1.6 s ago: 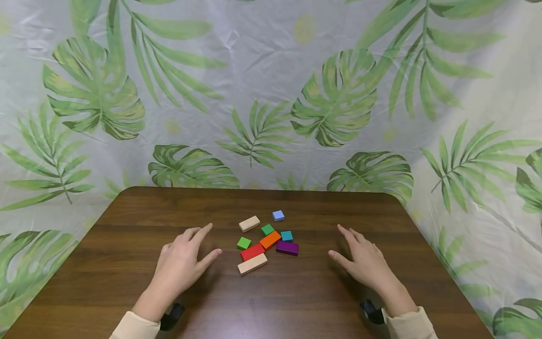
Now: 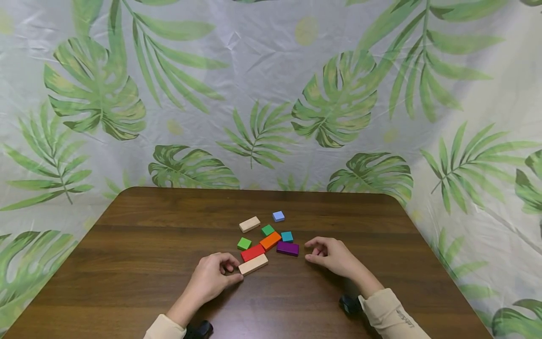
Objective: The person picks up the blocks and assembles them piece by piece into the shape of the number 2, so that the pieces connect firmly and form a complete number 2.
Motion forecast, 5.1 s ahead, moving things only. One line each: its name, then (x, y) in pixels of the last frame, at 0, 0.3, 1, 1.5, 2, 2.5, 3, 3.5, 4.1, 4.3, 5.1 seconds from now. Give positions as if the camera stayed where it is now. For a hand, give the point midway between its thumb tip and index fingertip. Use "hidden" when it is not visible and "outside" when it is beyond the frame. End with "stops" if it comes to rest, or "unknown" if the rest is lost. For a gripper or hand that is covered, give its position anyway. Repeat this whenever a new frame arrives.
purple rectangular block: (288, 249) (288, 249) (288, 249) (288, 249) (288, 249) (288, 248) (288, 249) (290, 258) (284, 270) (283, 271) hidden
right hand: (308, 251) (308, 251) (306, 251) (306, 251) (303, 250) (299, 250) (300, 251) (302, 258) (297, 269) (295, 272) unknown

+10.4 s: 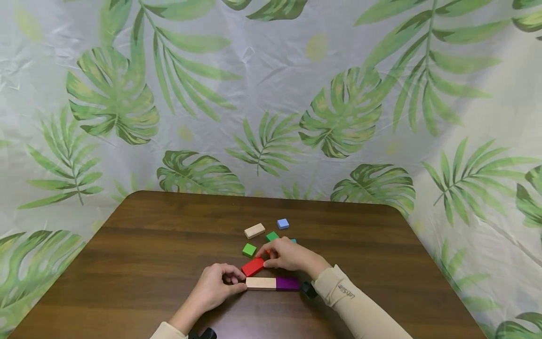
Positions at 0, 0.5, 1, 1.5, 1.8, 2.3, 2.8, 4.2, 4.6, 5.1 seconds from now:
right hand: (263, 260) (263, 260) (263, 260) (263, 260) (263, 260) (270, 250) (278, 246) (284, 243) (283, 244) (281, 248)

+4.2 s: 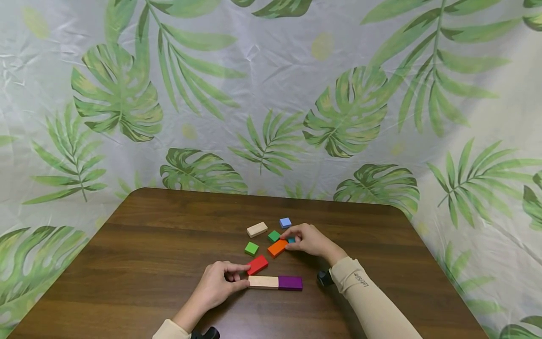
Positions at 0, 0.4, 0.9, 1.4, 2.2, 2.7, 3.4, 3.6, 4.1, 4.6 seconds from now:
right hand: (286, 242) (286, 244) (284, 247) (282, 249) (282, 250) (282, 250) (289, 242) (298, 239) stops

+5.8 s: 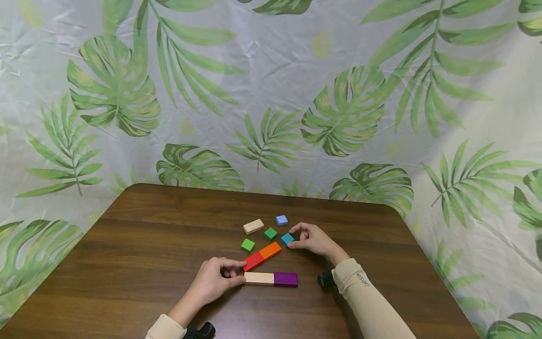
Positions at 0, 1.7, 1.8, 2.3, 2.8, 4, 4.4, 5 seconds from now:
right hand: (292, 238) (289, 241) (289, 241) (288, 241) (288, 242) (278, 230) (272, 231) (269, 230)

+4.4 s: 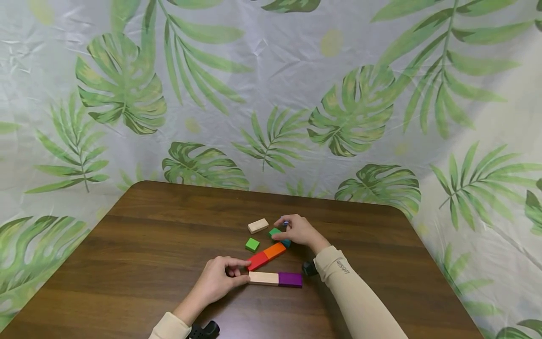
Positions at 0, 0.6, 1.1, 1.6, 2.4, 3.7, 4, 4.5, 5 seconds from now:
dark green square block: (275, 232) (275, 231) (274, 228) (275, 227) (275, 226) (286, 222) (289, 223) stops
right hand: (277, 231) (274, 230) (274, 227) (277, 226) (278, 226) (289, 222) (292, 223) stops

